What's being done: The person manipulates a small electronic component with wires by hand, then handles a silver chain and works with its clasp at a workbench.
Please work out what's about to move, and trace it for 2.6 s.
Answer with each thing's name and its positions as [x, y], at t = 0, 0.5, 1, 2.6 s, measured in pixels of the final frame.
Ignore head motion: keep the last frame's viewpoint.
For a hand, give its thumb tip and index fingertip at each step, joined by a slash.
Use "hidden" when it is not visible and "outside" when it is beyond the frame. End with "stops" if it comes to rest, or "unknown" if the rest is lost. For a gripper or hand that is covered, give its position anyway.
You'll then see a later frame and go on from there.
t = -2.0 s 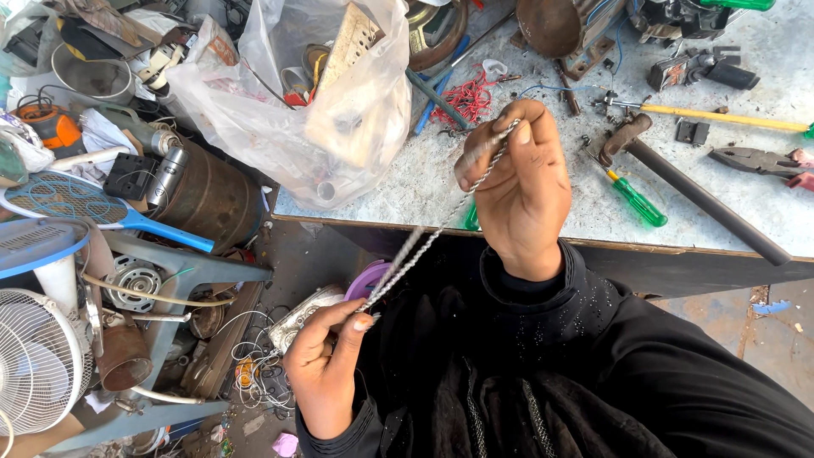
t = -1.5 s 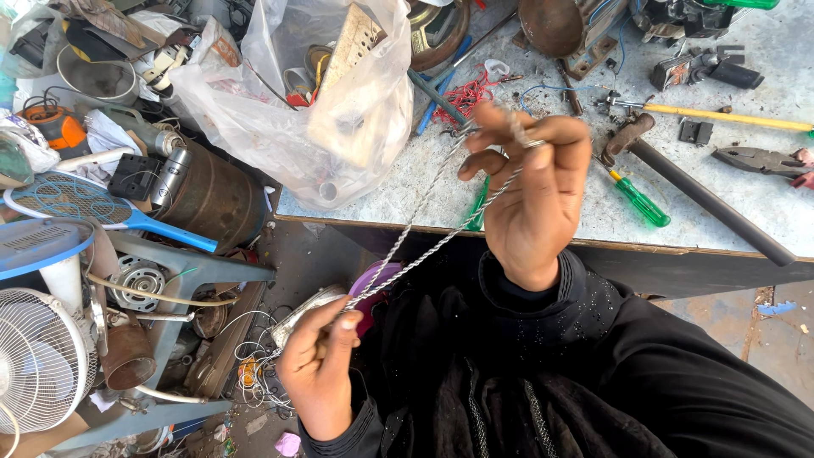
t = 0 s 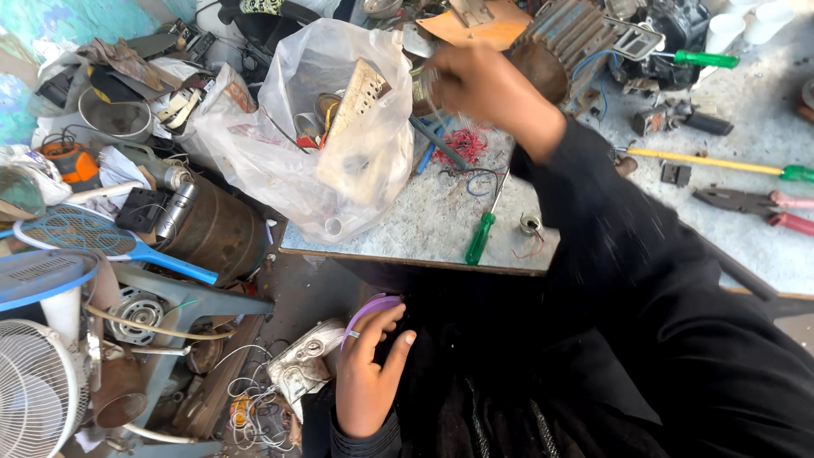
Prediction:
left hand: [410, 335]/[397, 306] [402, 320]/[391, 297] [402, 321]/[390, 296] [401, 327]/[391, 303]

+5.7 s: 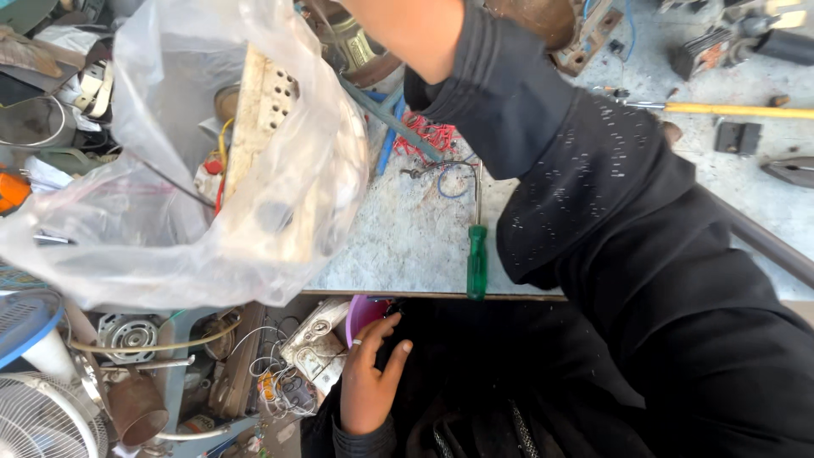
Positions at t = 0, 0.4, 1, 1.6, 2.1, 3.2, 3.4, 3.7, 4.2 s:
silver twisted chain: hidden hidden [357, 378] [275, 442] [339, 421] [346, 396] [348, 401] [342, 410] [336, 423]
left hand: [408, 344]/[394, 316] [443, 365]/[373, 318] outside/[270, 440] outside [343, 433]/[311, 411] [346, 427]/[339, 408] [344, 429]/[336, 416] [339, 431]/[324, 429] [327, 428]/[315, 426]

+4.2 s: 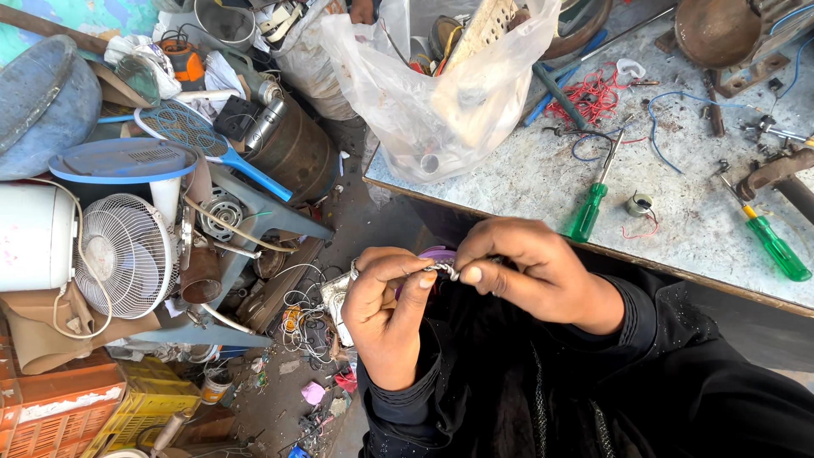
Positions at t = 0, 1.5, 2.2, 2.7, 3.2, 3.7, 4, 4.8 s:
silver twisted chain: [443, 268] [402, 230] [479, 226] [439, 248] [411, 266] [424, 256] [423, 254] [415, 285]
left hand: [432, 272]/[424, 264] [383, 257]/[402, 233] [441, 258]/[418, 230] [392, 239]/[417, 199] [363, 251]/[377, 205] [377, 245]/[399, 216] [443, 249]/[445, 231] [449, 262]/[437, 254]
right hand: [474, 267]/[467, 267] [457, 210]/[427, 210] [472, 177]/[443, 180] [474, 242]/[415, 213] [433, 267]/[416, 234] [444, 244]/[441, 232] [464, 235]/[458, 229] [464, 267]/[465, 250]

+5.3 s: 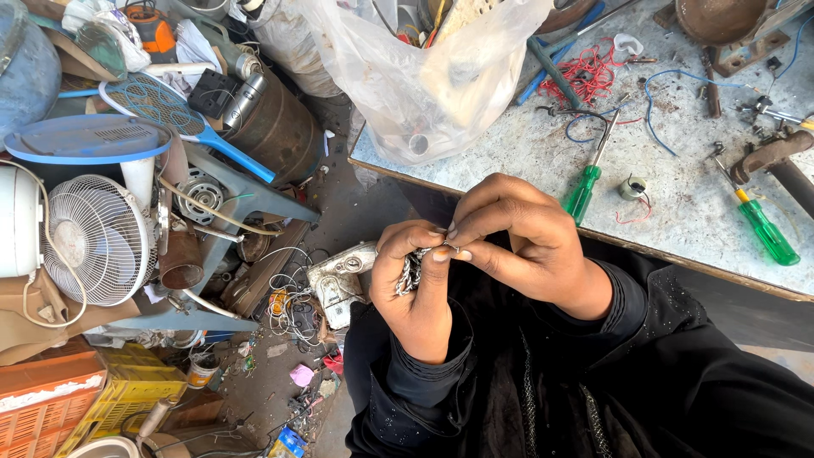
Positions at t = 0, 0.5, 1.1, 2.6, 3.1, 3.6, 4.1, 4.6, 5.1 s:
silver twisted chain: [412, 268] [406, 278] [403, 291] [405, 297] [393, 296] [391, 303] [395, 304] [382, 307] [393, 317]
left hand: [445, 243]/[438, 237] [439, 252]/[428, 245] [436, 268]/[425, 259] [435, 270]/[422, 267] [417, 274]/[403, 267] [418, 274]/[402, 276] [428, 272]/[418, 271] [402, 286]/[386, 260] [421, 282]/[418, 283]
right hand: [458, 254]/[459, 238] [455, 263]/[457, 242] [455, 274]/[449, 263] [454, 276]/[447, 265] [465, 253]/[456, 248] [456, 252]/[453, 252] [446, 268]/[444, 264] outside [545, 367]/[533, 364]

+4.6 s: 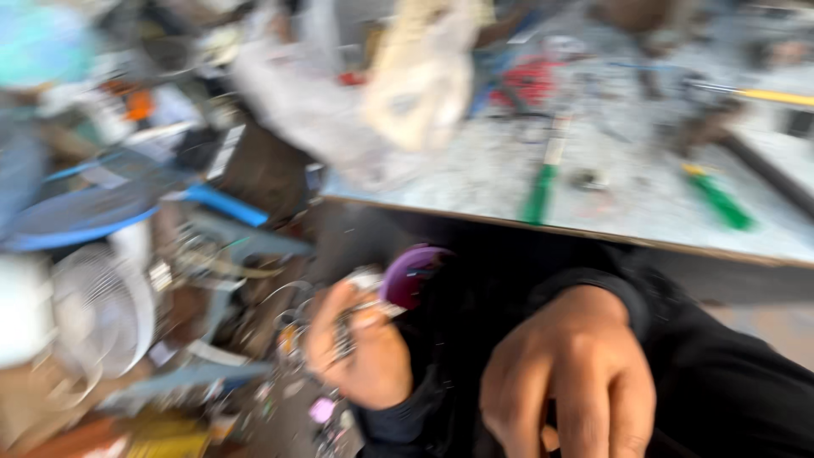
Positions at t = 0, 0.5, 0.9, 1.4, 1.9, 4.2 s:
silver twisted chain: [346, 333] [356, 341] [365, 326] [363, 329] [367, 327] hidden
left hand: [361, 310]/[346, 288] [379, 303]/[376, 304] [398, 295]/[392, 293] [394, 298]/[389, 295] [401, 296]/[395, 291] outside
right hand: outside [481, 368]/[470, 367] [418, 322]/[410, 297] [414, 313]/[401, 296] [415, 311]/[411, 298] [582, 313]/[578, 280]

